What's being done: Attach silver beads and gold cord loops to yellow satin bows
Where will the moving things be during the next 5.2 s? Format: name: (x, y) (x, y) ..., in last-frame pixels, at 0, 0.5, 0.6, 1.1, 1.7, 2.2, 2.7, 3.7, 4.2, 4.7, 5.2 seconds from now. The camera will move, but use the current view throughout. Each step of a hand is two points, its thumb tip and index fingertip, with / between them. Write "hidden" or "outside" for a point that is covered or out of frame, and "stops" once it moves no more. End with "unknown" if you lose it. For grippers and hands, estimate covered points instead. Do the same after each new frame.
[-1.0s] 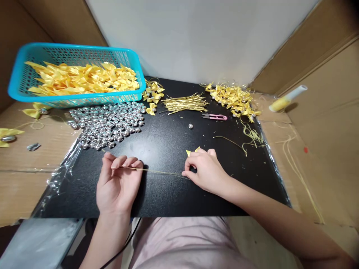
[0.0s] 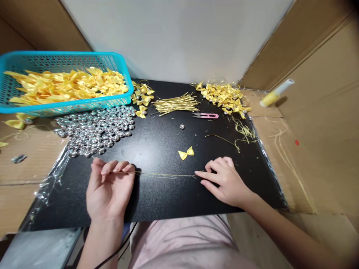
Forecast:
gold thread on a sewing needle: (157, 175) (155, 174) (154, 175) (155, 177) (154, 177) (154, 177) (154, 176) (154, 177) (153, 178) (150, 180) (104, 156)
left hand: (94, 159)/(96, 162) (93, 161)/(94, 163) (92, 161)/(94, 162) (92, 160)/(94, 163) (94, 161)/(95, 162) (91, 160)/(94, 162) (92, 161)/(94, 163) (92, 162)/(94, 162) (94, 161)/(95, 163) (97, 161)/(98, 163) (37, 87)/(32, 98)
right hand: (203, 180)/(197, 175) (181, 195)/(175, 180) (184, 195)/(177, 180) (192, 197)/(185, 183) (179, 194)/(174, 180) (187, 194)/(180, 180) (190, 195)/(183, 181) (192, 202)/(186, 185) (175, 197)/(170, 179) (186, 193)/(179, 174) (136, 154)/(148, 169)

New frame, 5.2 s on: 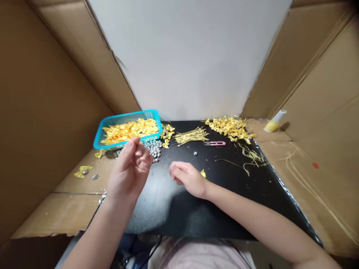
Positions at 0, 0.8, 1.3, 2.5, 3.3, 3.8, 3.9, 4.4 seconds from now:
gold thread on a sewing needle: (154, 167) (183, 113) (176, 109) (173, 109) (171, 104) (166, 104) (165, 103) (161, 104)
left hand: (138, 139)/(139, 144) (182, 67)/(187, 63) (144, 63)/(145, 55) (150, 67)/(154, 61) (140, 69)/(144, 63) (128, 67)/(131, 60) (125, 66)/(128, 57) (116, 66)/(122, 62)
right hand: (167, 168)/(172, 181) (194, 111)/(188, 110) (197, 118)/(197, 127) (175, 124)/(180, 123) (182, 121)/(185, 117) (186, 121)/(184, 122) (185, 121)/(182, 123) (187, 123)/(181, 126)

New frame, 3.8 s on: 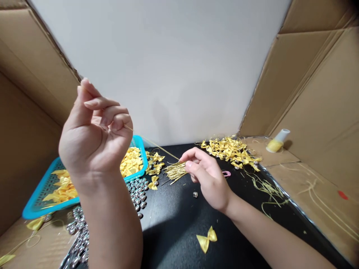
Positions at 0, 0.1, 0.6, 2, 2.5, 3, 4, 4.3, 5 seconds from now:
gold thread on a sewing needle: (153, 143) (151, 142) (143, 143) (150, 139) (149, 140) (142, 141) (112, 143) (137, 146) (159, 148)
left hand: (84, 90)/(84, 80) (79, 89)/(77, 76) (60, 89)/(63, 83) (62, 87)/(67, 85) (52, 86)/(66, 85) (38, 88)/(47, 86) (14, 86)/(26, 86) (72, 88)/(77, 83) (115, 94)/(118, 86)
right hand: (185, 163)/(181, 164) (184, 164)/(179, 166) (185, 164)/(178, 170) (189, 159)/(193, 162) (190, 164)/(196, 167) (188, 170)/(195, 172) (190, 191)/(190, 186) (168, 176)/(168, 169) (166, 171)/(159, 173)

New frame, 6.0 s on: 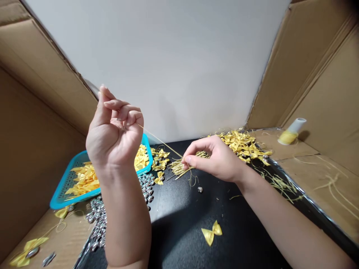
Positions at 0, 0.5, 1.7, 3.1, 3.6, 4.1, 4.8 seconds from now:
gold thread on a sewing needle: (159, 140) (158, 141) (159, 136) (158, 134) (161, 134) (158, 136) (150, 143)
left hand: (101, 94)/(100, 90) (98, 94)/(99, 91) (90, 93)/(95, 91) (86, 92)/(94, 91) (92, 93)/(99, 89) (86, 94)/(90, 88) (67, 92)/(75, 88)
right hand: (185, 163)/(185, 168) (184, 163)/(183, 170) (181, 160)/(184, 162) (181, 151)/(183, 148) (184, 146)/(184, 149) (183, 152)/(185, 155) (180, 168)/(182, 168)

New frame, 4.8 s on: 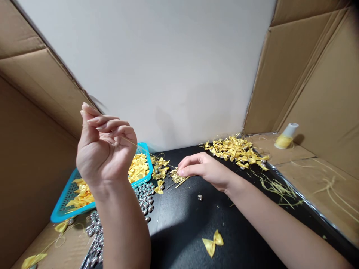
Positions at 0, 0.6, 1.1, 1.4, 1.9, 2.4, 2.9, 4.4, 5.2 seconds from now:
gold thread on a sewing needle: (149, 153) (141, 151) (177, 152) (172, 151) (156, 151) (165, 154) (169, 155) (162, 154) (160, 154)
left hand: (76, 111)/(84, 109) (89, 110)/(93, 107) (147, 108)/(146, 109) (109, 109)/(106, 109) (123, 110)/(124, 108) (131, 112)/(136, 108) (131, 110)/(138, 109) (121, 108)/(129, 95) (117, 109)/(125, 95)
right hand: (178, 176)/(180, 176) (179, 176)/(176, 166) (182, 156)/(194, 162) (208, 163)/(220, 166) (194, 155)/(194, 155) (172, 167)/(171, 165) (174, 163)/(174, 166) (171, 170)/(173, 164) (175, 171)/(177, 168)

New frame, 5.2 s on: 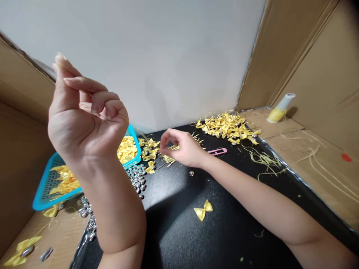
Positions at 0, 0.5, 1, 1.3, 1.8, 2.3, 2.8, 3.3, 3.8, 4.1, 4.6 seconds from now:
gold thread on a sewing needle: (140, 133) (145, 133) (150, 135) (150, 130) (144, 133) (146, 133) (154, 130) (188, 127) (188, 120) (173, 113) (148, 129)
left hand: (59, 70)/(65, 44) (71, 72)/(72, 64) (76, 73)/(76, 64) (98, 76)/(102, 66) (21, 72)/(20, 55) (3, 71)/(15, 52) (142, 79)/(146, 83) (186, 92)/(193, 94) (187, 102)/(189, 109) (164, 80)/(167, 90) (103, 69)/(89, 68)
right hand: (162, 151)/(163, 148) (182, 162)/(176, 162) (201, 156)/(192, 153) (158, 138)/(155, 133) (189, 153)/(194, 159) (198, 154)/(201, 159) (187, 110)/(184, 108) (176, 112)/(176, 115) (181, 111)/(183, 116) (174, 127)/(181, 129) (170, 154)/(175, 155)

